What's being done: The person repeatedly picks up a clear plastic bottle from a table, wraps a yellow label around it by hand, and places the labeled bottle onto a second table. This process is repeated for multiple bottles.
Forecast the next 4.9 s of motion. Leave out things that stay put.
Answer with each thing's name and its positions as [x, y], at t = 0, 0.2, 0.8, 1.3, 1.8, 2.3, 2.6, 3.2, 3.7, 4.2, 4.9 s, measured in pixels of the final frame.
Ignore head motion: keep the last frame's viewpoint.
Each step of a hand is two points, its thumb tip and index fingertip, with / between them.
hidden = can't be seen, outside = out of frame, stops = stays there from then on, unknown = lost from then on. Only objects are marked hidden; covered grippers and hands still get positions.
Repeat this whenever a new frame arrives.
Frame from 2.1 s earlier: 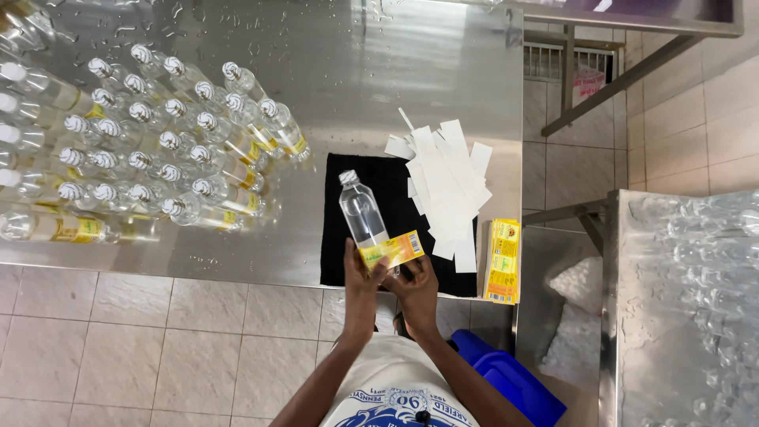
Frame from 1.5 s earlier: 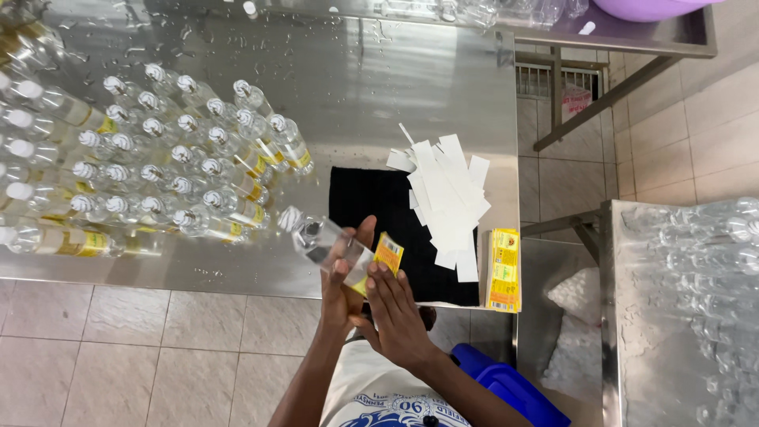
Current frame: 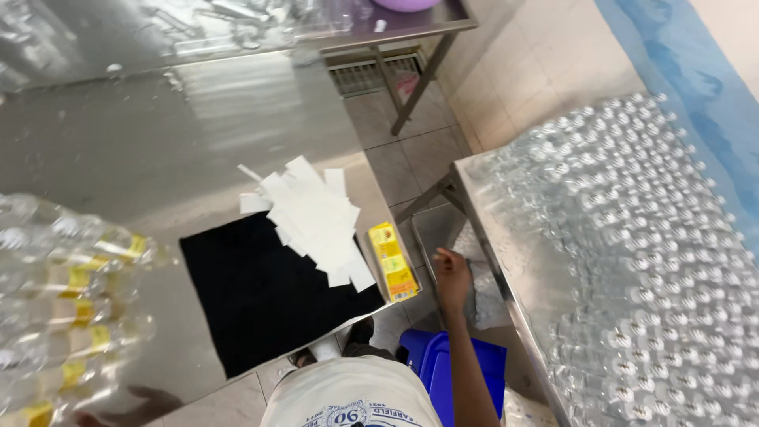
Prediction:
clear plastic bottle with white cap: hidden hidden [517, 162] [369, 211] [281, 278] [290, 304] [294, 293] [297, 284] stops
yellow bottle label: [393, 261] [393, 261] [393, 261] [393, 261] [393, 261] [393, 261] [393, 261] [390, 262] [399, 258] [376, 297] [336, 330]
right hand: [436, 258]/[441, 250] [504, 230]/[505, 227] [515, 146]/[529, 142] [370, 213]/[378, 203] [280, 277]/[312, 258] [279, 257]/[295, 255] [274, 247]/[289, 241] [387, 244]/[393, 239] [401, 252]/[405, 255] [352, 314]/[358, 297] [330, 332]/[330, 310]

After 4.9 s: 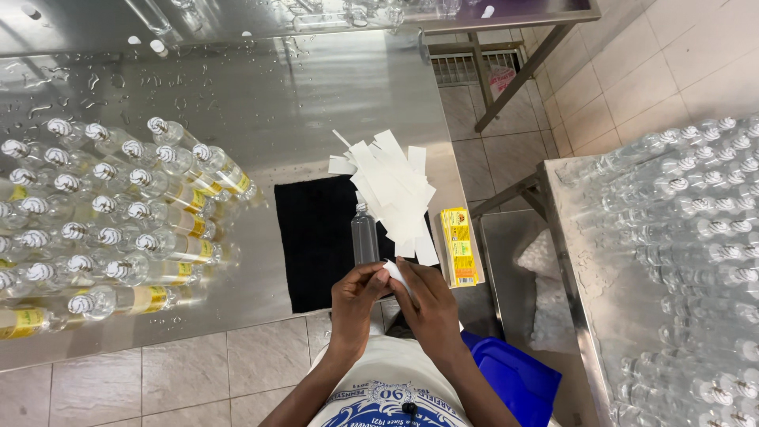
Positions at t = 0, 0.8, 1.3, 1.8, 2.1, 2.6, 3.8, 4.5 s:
yellow bottle label: [401, 279] [394, 286] [419, 284] [440, 275] [456, 274] [457, 256] [424, 265] [434, 258]
left hand: [384, 275]/[388, 266] [379, 279]/[385, 274] [384, 275]/[387, 262] [412, 265]/[408, 255] [429, 259]/[422, 249] [439, 252]/[430, 244] [400, 239]/[385, 224] [404, 254]/[402, 241]
right hand: [393, 283]/[398, 262] [391, 295]/[387, 272] [399, 293]/[401, 276] [419, 276]/[426, 256] [435, 266]/[439, 252] [448, 247]/[446, 238] [436, 282]/[433, 285] [444, 247]/[439, 242]

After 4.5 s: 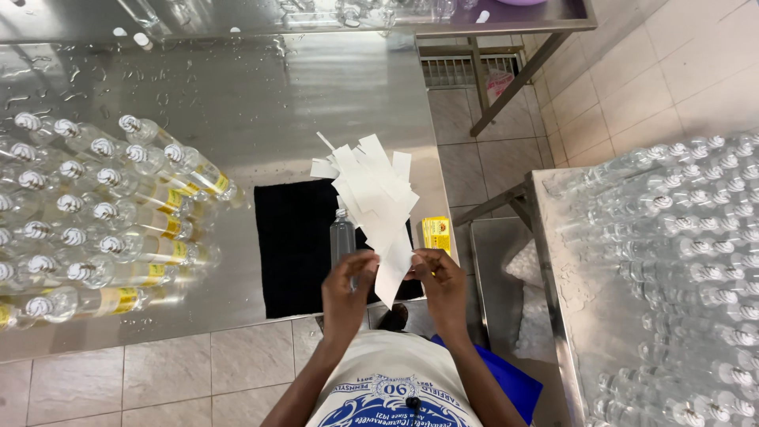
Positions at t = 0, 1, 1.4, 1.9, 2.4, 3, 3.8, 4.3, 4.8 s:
yellow bottle label: [401, 273] [444, 239] [447, 246] [491, 257] [413, 244] [347, 265] [342, 276] [341, 275] [343, 267]
white label backing strip: [387, 279] [415, 232] [421, 233] [348, 178] hidden hidden hidden hidden hidden
left hand: [374, 266]/[373, 252] [392, 230]/[402, 228] [425, 240]/[427, 233] [356, 185]/[343, 188] [401, 249]/[401, 245] [338, 274]/[341, 275] [337, 279]/[337, 283] [336, 279]/[335, 281] [329, 280]/[305, 266]
right hand: [416, 260]/[412, 255] [469, 256]/[464, 255] [459, 256]/[456, 253] [513, 274]/[511, 269] [424, 254]/[421, 249] [366, 275]/[365, 282] [360, 280]/[362, 280] [357, 280]/[361, 278] [342, 285]/[369, 269]

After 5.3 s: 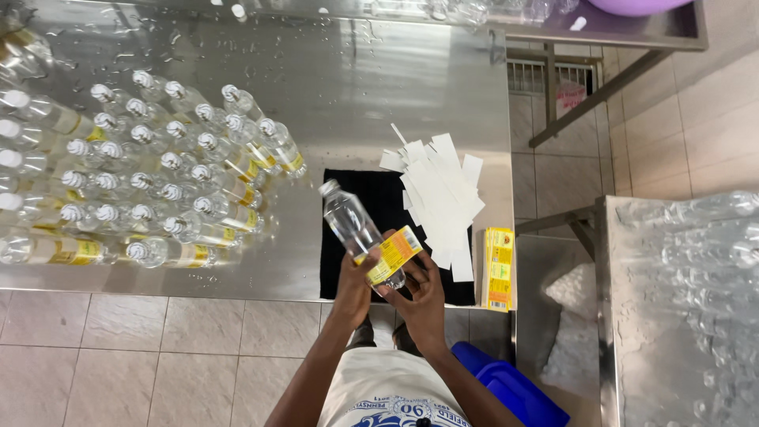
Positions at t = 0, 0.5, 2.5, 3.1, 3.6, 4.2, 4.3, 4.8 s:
clear plastic bottle with white cap: [359, 234] [269, 273] hidden [215, 268] stops
clear plastic bottle with white cap: hidden hidden [716, 258] [523, 229] [392, 253] [401, 251] stops
yellow bottle label: [390, 255] [312, 289] hidden [234, 268] stops
yellow bottle label: [499, 269] [499, 269] [499, 269] [499, 269] [499, 269] [499, 266] [502, 266] [478, 260]
left hand: [380, 250]/[376, 226] [288, 282]/[293, 252] unknown
right hand: [378, 289]/[419, 247] [304, 308]/[301, 263] [741, 241]/outside [551, 203]/[545, 203] [388, 206]/[396, 212] [511, 256]/[512, 255] [515, 257]/[515, 257] [469, 277]/[475, 271]

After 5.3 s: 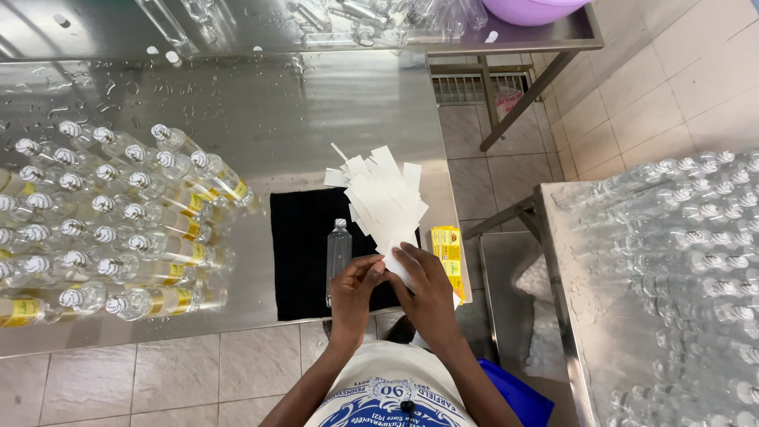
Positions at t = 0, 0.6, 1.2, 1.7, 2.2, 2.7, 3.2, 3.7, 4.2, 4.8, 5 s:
yellow bottle label: [402, 269] [395, 283] [395, 283] [395, 287] [391, 270] [399, 287] [409, 295] [428, 267] [413, 272] [377, 259] [386, 274]
left hand: [382, 264]/[383, 257] [372, 271]/[380, 271] [380, 273]/[385, 269] [370, 268]/[372, 260] [381, 276]/[357, 248] [414, 293]/[417, 269] [406, 276]/[408, 272] [404, 269]/[407, 269] [405, 271]/[410, 272] [362, 253]/[362, 252] [379, 257]/[378, 258]
right hand: [390, 272]/[394, 250] [382, 286]/[388, 262] [381, 290]/[390, 266] [400, 286]/[409, 262] [426, 286]/[431, 266] [424, 285]/[423, 271] [427, 276]/[422, 264] [414, 278]/[419, 253] [415, 281]/[415, 265] [442, 278]/[433, 283] [438, 263]/[435, 253]

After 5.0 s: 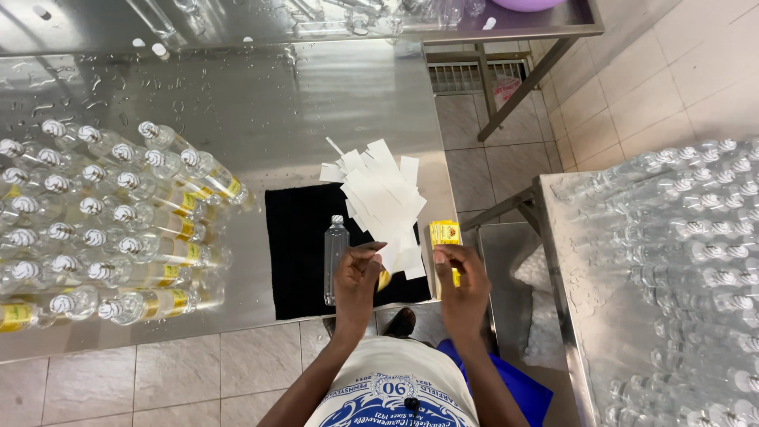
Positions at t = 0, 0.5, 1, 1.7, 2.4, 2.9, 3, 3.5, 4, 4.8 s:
yellow bottle label: [384, 272] [401, 265] [413, 270] [394, 285] [408, 263] [421, 286] [426, 284] [487, 239] [419, 245] [342, 283]
white label backing strip: hidden [402, 258] [398, 267] [391, 283] [405, 261] [413, 272] [418, 271] [377, 202] hidden hidden
left hand: [377, 254]/[376, 255] [385, 265]/[383, 269] [381, 266]/[378, 270] [381, 254]/[383, 252] [406, 287]/[395, 248] [415, 255]/[430, 247] [415, 250]/[431, 246] [341, 181]/[351, 178] [399, 235]/[413, 244] [330, 281]/[330, 280]
right hand: [437, 259]/[434, 249] [408, 265]/[413, 243] [433, 249]/[427, 245] [445, 258]/[440, 244] [424, 256]/[415, 254] [426, 264]/[417, 259] [432, 262]/[423, 257] [527, 255]/[521, 243] [435, 268]/[423, 264] [356, 287]/[358, 290]

